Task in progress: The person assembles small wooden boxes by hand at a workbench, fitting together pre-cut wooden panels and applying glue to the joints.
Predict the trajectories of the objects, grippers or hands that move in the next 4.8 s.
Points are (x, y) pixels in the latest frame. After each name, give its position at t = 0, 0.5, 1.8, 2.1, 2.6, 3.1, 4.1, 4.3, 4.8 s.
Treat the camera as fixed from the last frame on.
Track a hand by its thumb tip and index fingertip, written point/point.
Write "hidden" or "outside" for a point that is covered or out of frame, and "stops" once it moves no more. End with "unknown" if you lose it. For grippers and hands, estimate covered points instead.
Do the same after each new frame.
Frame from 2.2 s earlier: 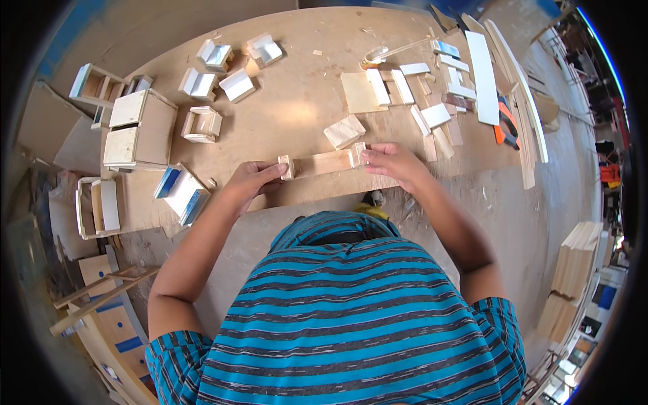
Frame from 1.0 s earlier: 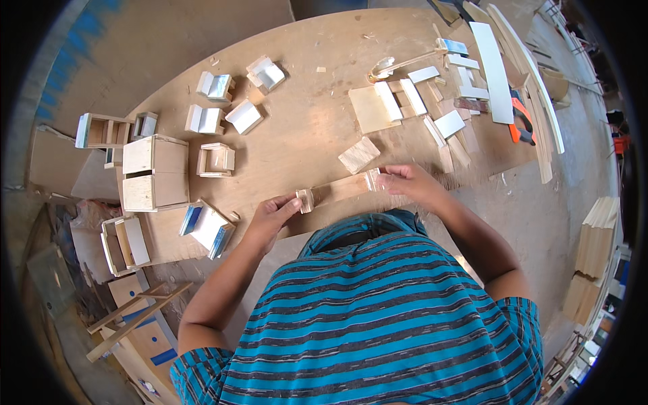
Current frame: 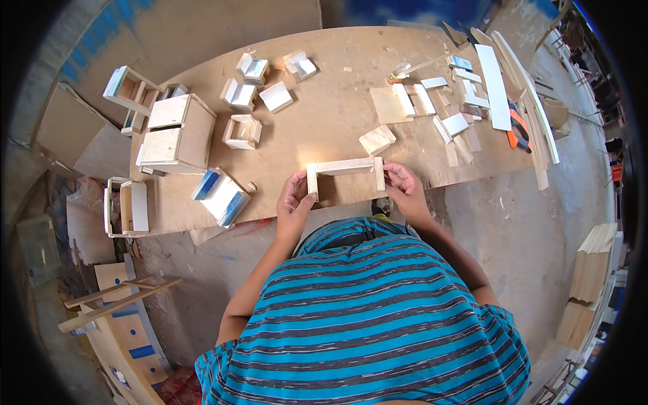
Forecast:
left hand: (313, 193)/(305, 170) (312, 179)/(308, 171) (311, 180)/(310, 172) (310, 180)/(309, 171) (310, 179)/(308, 169) (308, 179)/(307, 170) (305, 179)/(306, 170) (301, 180)/(304, 171) (304, 184)/(307, 172)
right hand: (386, 189)/(383, 166) (382, 170)/(382, 163) (337, 181)/(323, 169) (336, 184)/(322, 174) (349, 182)/(338, 180) (394, 174)/(381, 163) (383, 171)/(382, 168) (383, 171)/(383, 167) (389, 176)/(390, 164)

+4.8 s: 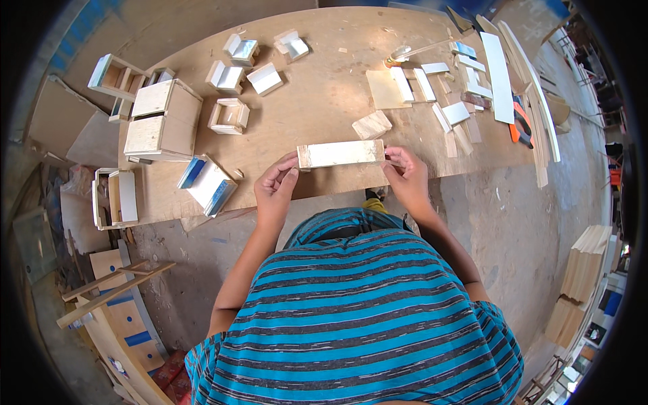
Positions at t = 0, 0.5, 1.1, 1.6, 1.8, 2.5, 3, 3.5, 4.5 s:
left hand: (293, 171)/(296, 158) (294, 177)/(290, 159) (296, 175)/(290, 152) (300, 173)/(294, 149) (301, 173)/(296, 150) (288, 163)/(294, 175) (306, 174)/(297, 154) stops
right hand: (384, 164)/(385, 151) (384, 167)/(387, 143) (380, 170)/(384, 140) (378, 167)/(383, 142) (378, 166)/(382, 143) (380, 150)/(380, 168) (374, 123)/(377, 122) (347, 151)/(350, 150) (327, 150)/(325, 147)

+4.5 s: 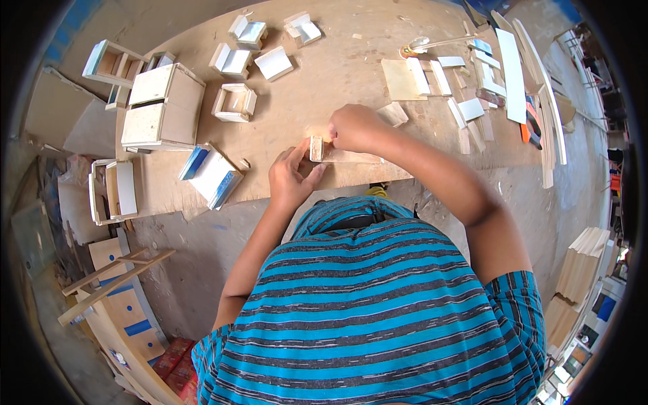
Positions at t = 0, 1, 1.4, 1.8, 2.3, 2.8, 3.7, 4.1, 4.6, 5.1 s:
U-shaped wooden frame: (346, 155) (343, 155) (344, 153) (346, 156) (353, 152) (354, 152) (344, 139) (342, 150) stops
left hand: (320, 168)/(309, 141) (315, 164)/(316, 150) (311, 166)/(309, 154) (308, 166)/(309, 157) (316, 143)/(305, 159) (317, 165)/(307, 142) (300, 150)/(295, 132) (302, 171)/(294, 154) (309, 185)/(301, 170) (354, 181)/(367, 153)
right hand: (338, 141)/(335, 137) (335, 143)/(334, 137) (336, 146)/(335, 138) (339, 142)/(340, 132) (386, 148)/(389, 127) (389, 169)/(387, 134) (379, 141)/(384, 117) (376, 160)/(382, 131) (384, 162)/(381, 133) (386, 156)/(379, 135)

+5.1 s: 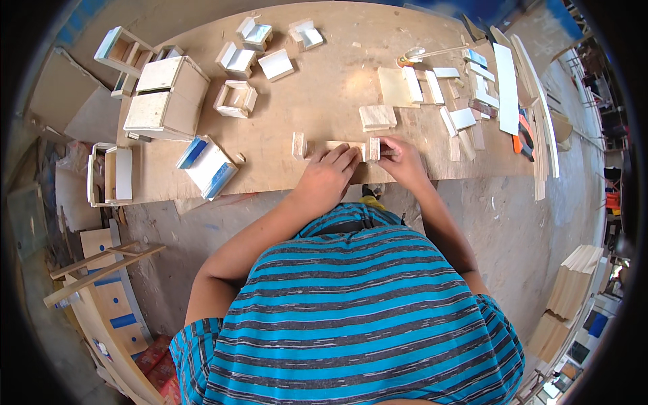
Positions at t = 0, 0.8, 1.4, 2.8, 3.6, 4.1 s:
U-shaped wooden frame: (336, 150) (334, 150) (334, 152) (344, 59) (356, 55) (356, 55)
left hand: (345, 182)/(358, 155) (348, 190)/(349, 176) (295, 184)/(286, 157) (313, 61)/(307, 73) (301, 76)/(295, 72) (337, 148)/(332, 143)
right hand: (377, 161)/(371, 140) (373, 165)/(371, 140) (372, 168)/(377, 138) (372, 65)/(372, 45) (373, 97)/(380, 72) (462, 161)/(463, 164)

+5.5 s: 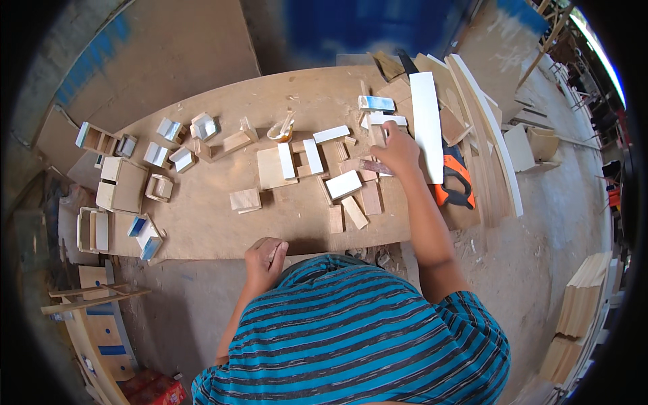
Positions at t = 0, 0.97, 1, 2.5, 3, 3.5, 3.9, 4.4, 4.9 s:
small blue and white wood piece: hidden hidden hidden (376, 126) (324, 204) (319, 208) (326, 209) (319, 206) (320, 204)
longer white wooden strip: (378, 137) (377, 137) (377, 137) (392, 127) stops
left hand: (284, 243)/(283, 246) (273, 248)/(271, 250) (275, 247)/(273, 249) (304, 235)/(302, 237) (314, 203)/(322, 204) (312, 207)/(321, 204) (310, 210)/(312, 209) (318, 214)/(311, 204) (305, 210)/(306, 213)
right hand: (376, 149)/(387, 128) (380, 144)/(391, 139) (383, 144)/(392, 140) (370, 132)/(369, 121) (314, 193)/(316, 196) (316, 210)/(314, 196) (324, 198)/(318, 193) (329, 209)/(318, 198) (325, 210)/(320, 194)

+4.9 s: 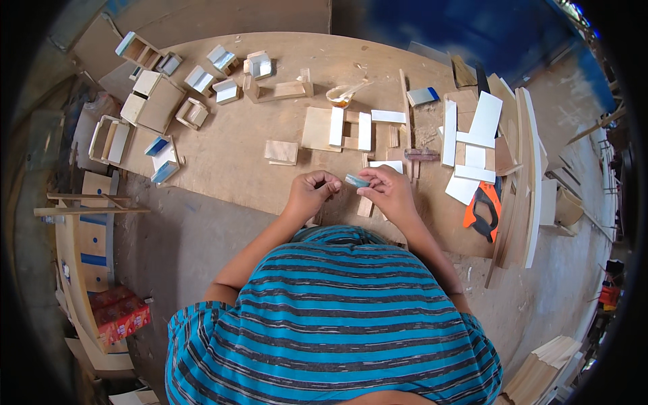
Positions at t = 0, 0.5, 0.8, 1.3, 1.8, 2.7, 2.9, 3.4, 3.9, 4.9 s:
small blue and white wood piece: (356, 181) (335, 181) (326, 188) (321, 183) (320, 185) (256, 161) (255, 159) (257, 157) (260, 154) (267, 167)
miniature white wooden chair: (227, 91) (227, 91) (227, 91) (227, 91) (238, 90) (240, 166) stops
left hand: (338, 182)/(338, 185) (305, 175)/(309, 189) (293, 180)/(296, 182) (232, 104)/(226, 74) (234, 94)/(238, 81) (247, 181)/(230, 140) (245, 189)/(221, 150) (248, 183)/(224, 149) (246, 182)/(222, 148) (243, 180)/(218, 145)
right hand: (360, 189)/(360, 172) (340, 187)/(338, 177) (327, 197)/(330, 183) (326, 192)/(328, 180) (324, 198)/(327, 178) (259, 174)/(265, 163) (257, 171)/(264, 165) (259, 168)/(262, 155) (261, 164)/(268, 152) (272, 174)/(270, 161)

